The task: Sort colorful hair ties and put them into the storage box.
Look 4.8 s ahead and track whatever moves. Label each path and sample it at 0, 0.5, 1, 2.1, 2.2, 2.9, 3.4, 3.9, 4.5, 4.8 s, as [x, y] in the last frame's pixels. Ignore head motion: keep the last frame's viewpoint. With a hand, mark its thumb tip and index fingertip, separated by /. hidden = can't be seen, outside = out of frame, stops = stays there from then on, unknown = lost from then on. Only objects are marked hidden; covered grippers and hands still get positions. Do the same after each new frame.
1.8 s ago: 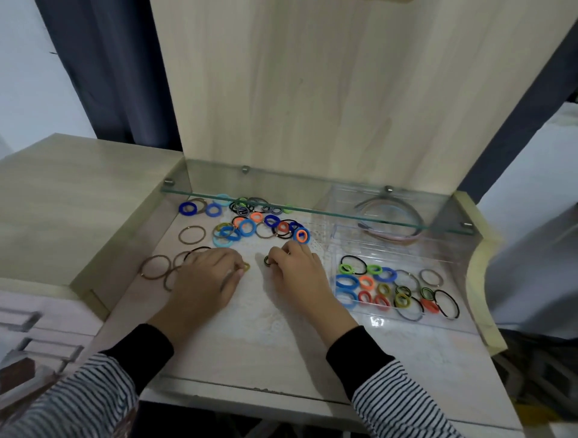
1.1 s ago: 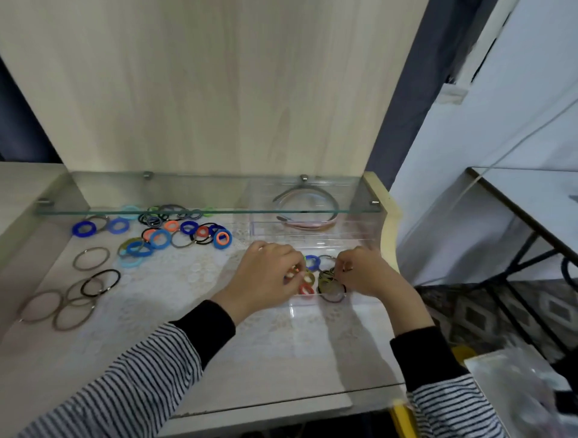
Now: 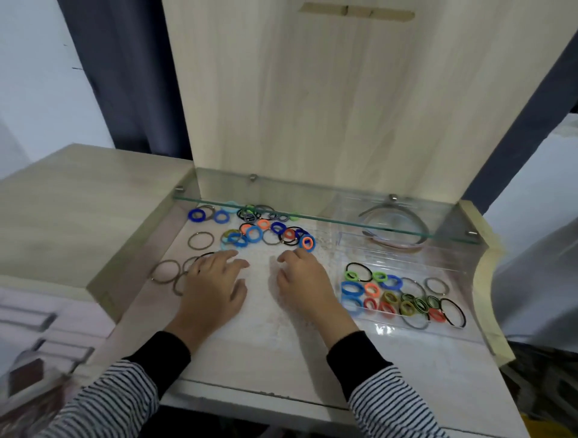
thin black hair tie: [208, 258] [207, 263] [225, 267] [372, 269] [390, 272] [414, 281] stops
thin brown hair tie: [185, 284] [189, 283] [192, 278] [343, 274] [360, 274] [357, 272] hidden hidden hidden hidden
thin brown hair tie: [193, 266] [193, 266] [193, 266] [193, 266] [193, 266] [193, 266] [193, 266] [193, 266] [252, 272] [255, 272]
thin brown hair tie: [165, 271] [165, 271] [165, 271] [165, 271] [165, 271] [165, 271] [165, 271] [167, 270] [201, 269] [218, 268]
left hand: [237, 283]/[242, 267] [195, 292]/[189, 277] [191, 290]/[188, 295] [340, 277]/[340, 277] [352, 279]/[351, 278] [358, 270]/[359, 269] [253, 280]/[247, 267] [206, 282]/[185, 271] [233, 283]/[236, 265] [210, 272]/[205, 266]
right hand: [283, 270]/[282, 258] [228, 267]/[216, 250] [233, 271]/[231, 265] [387, 268]/[384, 267] [406, 271]/[403, 269] [421, 283]/[417, 279] [302, 267]/[299, 251] [257, 268]/[240, 251] [266, 272]/[267, 267] [268, 265]/[272, 260]

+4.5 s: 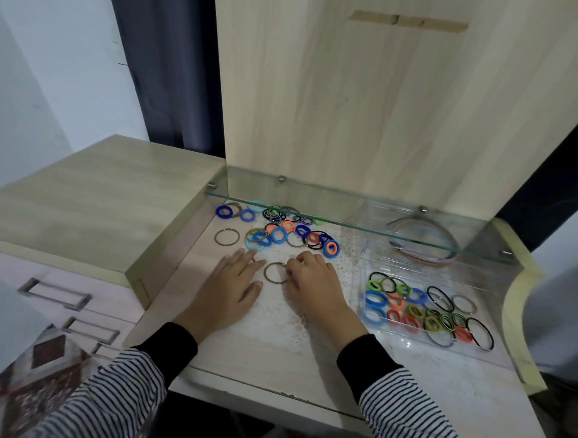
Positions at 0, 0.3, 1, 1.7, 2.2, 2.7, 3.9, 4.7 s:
thin brown hair tie: [276, 273] [278, 273] [304, 276] [444, 288] [468, 307] [468, 302] stops
thin brown hair tie: [226, 265] [242, 265] [276, 260] [415, 295] hidden hidden hidden hidden
thick blue hair tie: [261, 238] [261, 238] [261, 238] [261, 238] [261, 238] [261, 238] [262, 241] [351, 267]
left hand: [258, 281]/[260, 264] [235, 269]/[230, 262] [272, 249]/[272, 249] [411, 295]/[414, 292] [428, 317]/[418, 317] [339, 259]/[340, 255] [246, 240]/[243, 238] [294, 260]/[293, 258]
right hand: [290, 274]/[291, 269] [292, 267]/[296, 263] [323, 270]/[319, 267] [462, 287]/[459, 284] [477, 314]/[468, 308] [376, 273]/[373, 265] [271, 249]/[269, 244] [357, 277]/[354, 272]

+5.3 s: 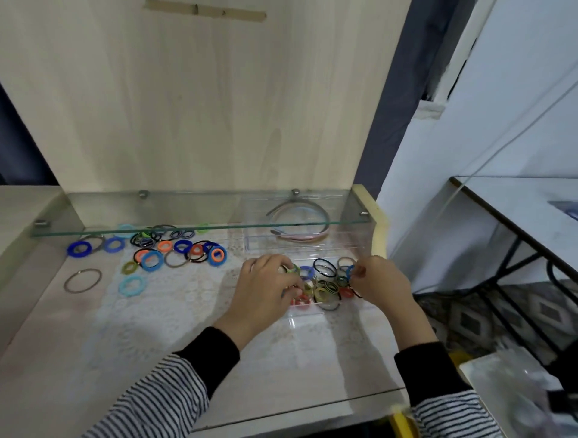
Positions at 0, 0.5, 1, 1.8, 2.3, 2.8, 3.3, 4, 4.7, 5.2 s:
thick blue hair tie: [352, 273] [355, 279] [357, 285] stops
thin brown hair tie: [294, 282] [288, 270] hidden hidden hidden hidden hidden hidden hidden hidden
turquoise hair tie: [132, 286] [132, 286] [127, 286] [121, 285] [137, 285] [249, 273] [265, 271] stops
thin brown hair tie: [175, 258] [175, 258] [175, 258] [171, 266] [186, 264] [279, 257] [322, 266] hidden hidden hidden
thin brown hair tie: [83, 281] [83, 281] [83, 281] [83, 281] [83, 281] [83, 281] [83, 281] [83, 281] [94, 283] [102, 283]
thick dark blue hair tie: [183, 247] [183, 247] [183, 247] [183, 247] [183, 247] [183, 247] [183, 247] [183, 247] [182, 266] [183, 274]
left hand: [298, 292]/[300, 287] [295, 274]/[301, 269] [166, 284]/[170, 271] [127, 299]/[129, 291] [142, 295]/[141, 290] [249, 282]/[249, 278] [265, 273]/[266, 268] [179, 293]/[173, 275] [118, 303]/[110, 292] [85, 281]/[85, 284]
right hand: [361, 271]/[357, 274] [352, 261]/[351, 262] [227, 271]/[230, 260] [189, 274]/[182, 269] [195, 263]/[194, 263] [288, 249]/[288, 256] [329, 270]/[327, 269] [220, 271]/[219, 259] [188, 277]/[187, 262] [189, 278]/[187, 270]

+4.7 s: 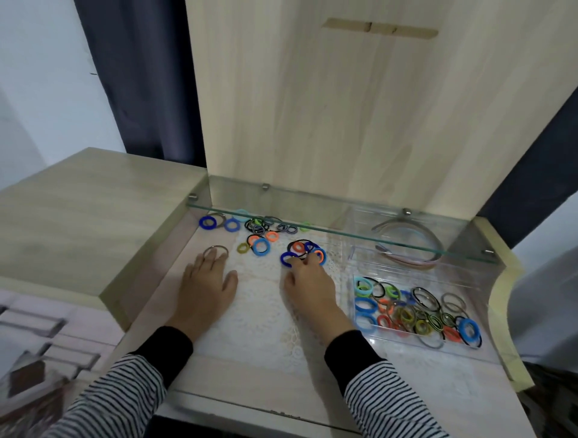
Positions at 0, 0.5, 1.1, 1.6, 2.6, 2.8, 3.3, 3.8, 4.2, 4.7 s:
thin brown hair tie: [216, 254] [219, 255] [270, 249] hidden hidden hidden hidden hidden hidden hidden
thick dark blue hair tie: [289, 259] [289, 267] [301, 279] [426, 296] [439, 303] stops
thick blue hair tie: [260, 247] [260, 247] [260, 247] [260, 247] [260, 247] [260, 247] [264, 251] [264, 251] [276, 253] [369, 301]
thin black hair tie: [302, 248] [302, 248] [302, 248] [302, 248] [302, 248] [302, 248] [304, 247] [304, 252] [313, 264] [401, 282]
left hand: [232, 277]/[224, 265] [209, 250]/[208, 253] [271, 247]/[272, 246] [377, 307]/[382, 307] [279, 279]/[278, 261] [265, 272]/[257, 255] [259, 265]/[255, 259] [259, 257]/[258, 256] [268, 258]/[266, 254] [360, 304]/[361, 303]
right hand: [292, 270]/[291, 256] [293, 271]/[291, 263] [306, 278]/[304, 275] [428, 296]/[425, 297] [324, 285]/[322, 273] [305, 281]/[304, 275] [313, 261]/[308, 247] [313, 266]/[306, 246] [322, 272]/[318, 262] [408, 287]/[406, 286]

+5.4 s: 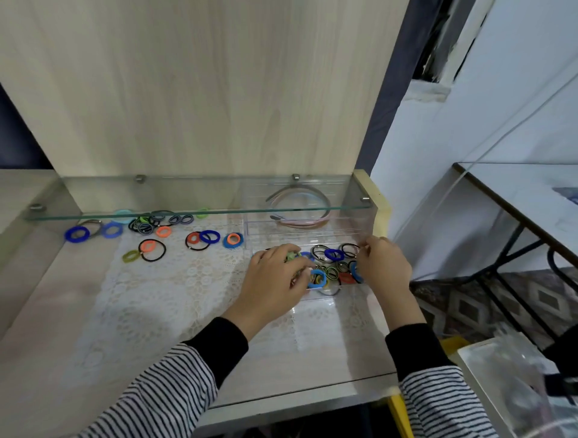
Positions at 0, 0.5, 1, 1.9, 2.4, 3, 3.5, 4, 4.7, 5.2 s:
thin black hair tie: [363, 250] [350, 251] [350, 251] [350, 251] [350, 251] hidden hidden hidden hidden hidden
small olive hair tie: [131, 256] [131, 256] [129, 256] [128, 264] [180, 269] [284, 266] [286, 267] [286, 267] [286, 267] hidden
thin black hair tie: [152, 250] [152, 250] [152, 250] [156, 256] [211, 249] [340, 250] stops
small orange hair tie: [147, 246] [147, 246] [147, 246] [147, 246] [147, 246] [147, 246] [147, 246] [153, 249] [159, 253] [201, 253]
thick dark blue hair tie: [210, 237] [210, 237] [210, 237] [210, 237] [210, 237] [210, 237] [210, 237] [210, 237] [208, 237] [244, 239]
left hand: [306, 268]/[311, 264] [186, 269]/[189, 256] [121, 269]/[126, 260] [124, 269]/[124, 267] [171, 275]/[173, 274] [284, 265]/[283, 263] [270, 252]/[272, 250] [180, 260]/[172, 246] [156, 260]/[159, 255] [191, 258]/[194, 256]
right hand: [369, 246]/[362, 244] [263, 246]/[260, 237] [181, 262]/[171, 245] [178, 276]/[166, 261] [227, 257]/[222, 254] [353, 251]/[347, 245] [338, 250]/[334, 246] [223, 250]/[223, 241] [219, 246]/[213, 234] [249, 244]/[249, 238]

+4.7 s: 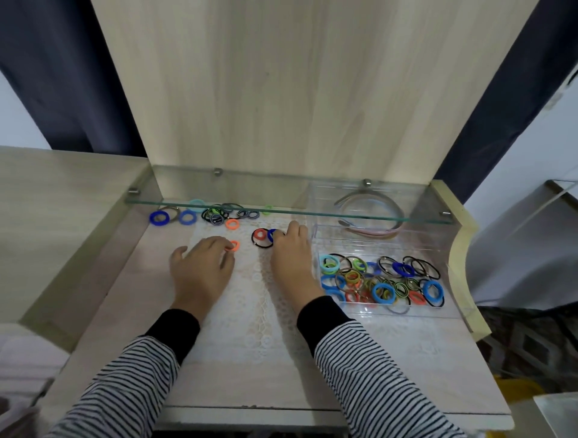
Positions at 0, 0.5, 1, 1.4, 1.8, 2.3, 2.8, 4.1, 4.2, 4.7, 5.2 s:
small orange hair tie: [232, 246] [272, 251] [360, 274] [365, 279] [364, 279] [364, 279] [364, 279] [364, 279] [364, 279] hidden hidden
thick dark blue hair tie: [274, 235] [311, 242] [402, 263] [413, 271] stops
small coral hair tie: [260, 234] [260, 234] [260, 234] [260, 234] [260, 234] [260, 234] [259, 237] [328, 255] [344, 264] [397, 294] hidden
thin black hair tie: [263, 238] [263, 238] [263, 238] [263, 238] [263, 238] [263, 238] [264, 240] [358, 248] [382, 255] [437, 290] hidden
left hand: [226, 251]/[229, 246] [261, 254]/[264, 252] [356, 275]/[352, 274] [358, 270]/[363, 266] [283, 254]/[291, 239] [250, 247]/[253, 232] [258, 240]/[256, 239] [321, 260]/[320, 258] [337, 268]/[336, 266] [398, 286]/[398, 283] [295, 257]/[298, 247]
right hand: [285, 246]/[280, 233] [318, 248]/[317, 241] [409, 268]/[405, 267] [434, 271]/[428, 270] [347, 258]/[348, 255] [281, 254]/[276, 239] [277, 247]/[271, 241] [369, 257]/[365, 252] [391, 261]/[387, 257] [444, 284]/[445, 279] [349, 256]/[350, 249]

